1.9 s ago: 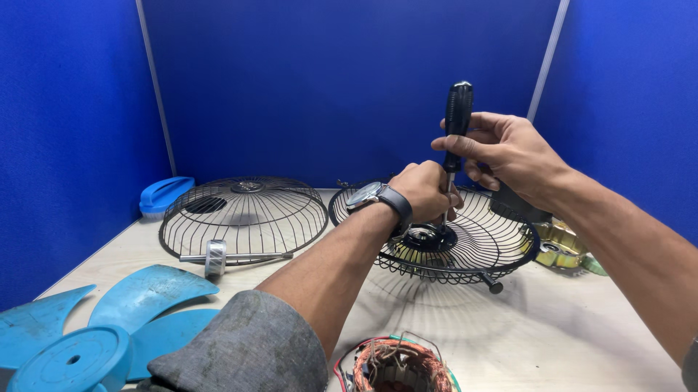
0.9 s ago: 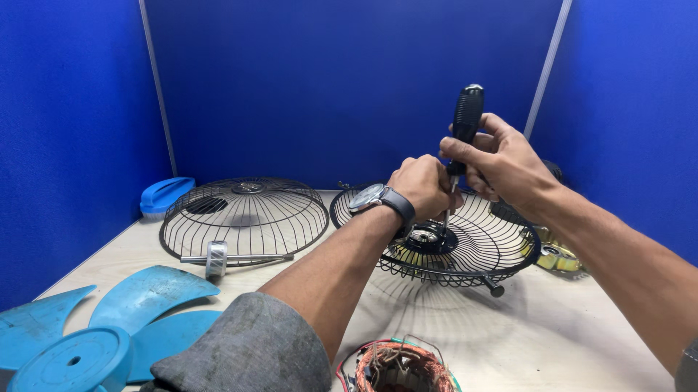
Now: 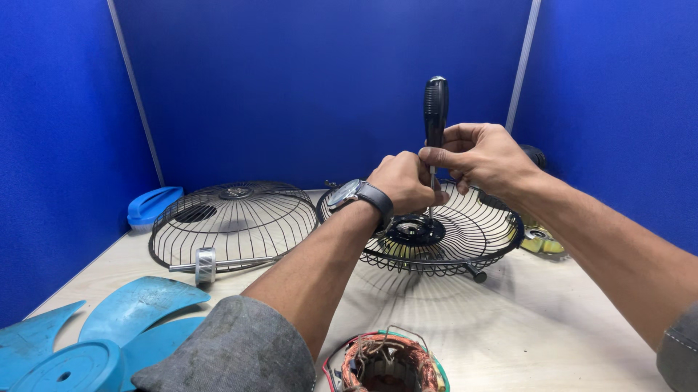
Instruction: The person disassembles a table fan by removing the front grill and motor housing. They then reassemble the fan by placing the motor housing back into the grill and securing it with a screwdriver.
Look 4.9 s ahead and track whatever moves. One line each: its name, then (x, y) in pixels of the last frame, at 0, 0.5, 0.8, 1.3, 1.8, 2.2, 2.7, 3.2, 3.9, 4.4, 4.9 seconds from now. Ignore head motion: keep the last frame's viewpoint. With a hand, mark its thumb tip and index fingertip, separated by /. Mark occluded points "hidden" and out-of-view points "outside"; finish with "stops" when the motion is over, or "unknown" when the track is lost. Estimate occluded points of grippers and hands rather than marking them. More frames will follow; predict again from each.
black-handled screwdriver: (434, 136) (436, 136) (452, 132) (467, 128) (542, 122) (566, 213) (573, 203) (560, 217) (553, 197) (527, 208) (593, 217)
gold metal motor end housing: (542, 242) (542, 242) (542, 242) (542, 242) (542, 242) (542, 242) (542, 242) (542, 242) (515, 205) (493, 211) (491, 216)
green plastic cap: (576, 248) (576, 248) (576, 248) (576, 248) (576, 248) (576, 248) (576, 248) (576, 248) (576, 248) (585, 251) (592, 253)
left hand: (442, 198)/(430, 194) (438, 196)/(431, 201) (441, 201)/(433, 198) (421, 194)/(423, 188) (396, 207)/(434, 221) (439, 223)/(427, 212) (433, 219)/(424, 206) (437, 217)/(423, 206) (429, 213)/(417, 203) (429, 213)/(417, 201) (416, 201)/(401, 191)
right hand: (426, 156)/(430, 153) (422, 149)/(421, 149) (431, 147)/(433, 149) (444, 143)/(456, 144) (529, 106)/(524, 127) (540, 198)/(549, 222) (567, 228)/(585, 229) (552, 236)/(560, 233) (531, 212)/(536, 214) (516, 225)/(522, 210) (593, 243)/(610, 237)

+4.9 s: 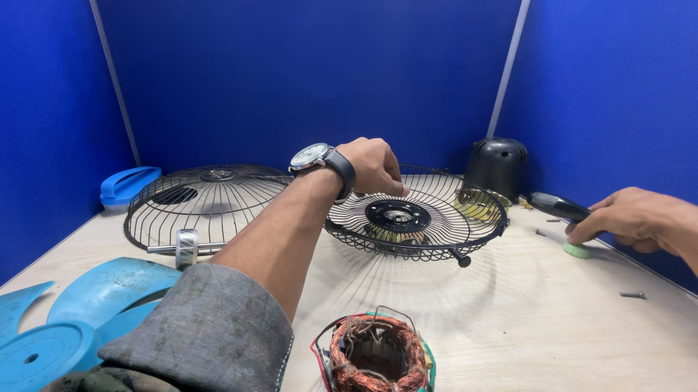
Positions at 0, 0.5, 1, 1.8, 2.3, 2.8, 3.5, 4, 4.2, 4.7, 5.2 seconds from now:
black-handled screwdriver: (578, 216) (573, 196) (555, 216) (519, 168) (427, 171) (432, 170) (411, 180) (400, 191) (404, 199) stops
green plastic cap: (576, 250) (600, 262) (600, 262) (600, 262) hidden hidden hidden hidden hidden hidden hidden
small metal screw: (540, 232) (540, 232) (539, 236) (492, 188) (411, 194) (416, 194) (398, 206) (389, 214) (388, 218) hidden hidden
left hand: (407, 194)/(392, 183) (392, 192)/(388, 182) (390, 188)/(380, 181) (372, 190)/(370, 183) (371, 221)/(371, 206) (374, 222)/(364, 207) (369, 218)/(352, 206) (363, 226)/(339, 204) (361, 216)/(343, 202) (368, 223)/(349, 212) (370, 223)/(348, 212)
right hand: (577, 241)/(593, 235) (564, 216)/(578, 227) (543, 238)/(565, 237) (505, 174)/(498, 188) (412, 184)/(419, 201) (423, 182)/(427, 196) (402, 195)/(407, 203) (388, 203)/(403, 219) (388, 210)/(399, 223) (388, 216)/(400, 226) (387, 217)/(400, 226)

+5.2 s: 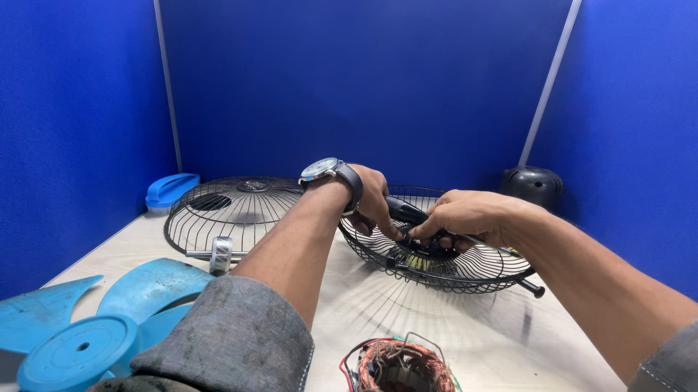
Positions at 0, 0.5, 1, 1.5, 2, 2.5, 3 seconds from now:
left hand: (397, 239)/(376, 228) (394, 239)/(379, 225) (400, 228)/(387, 209) (390, 240)/(381, 215) (390, 238)/(383, 213) stops

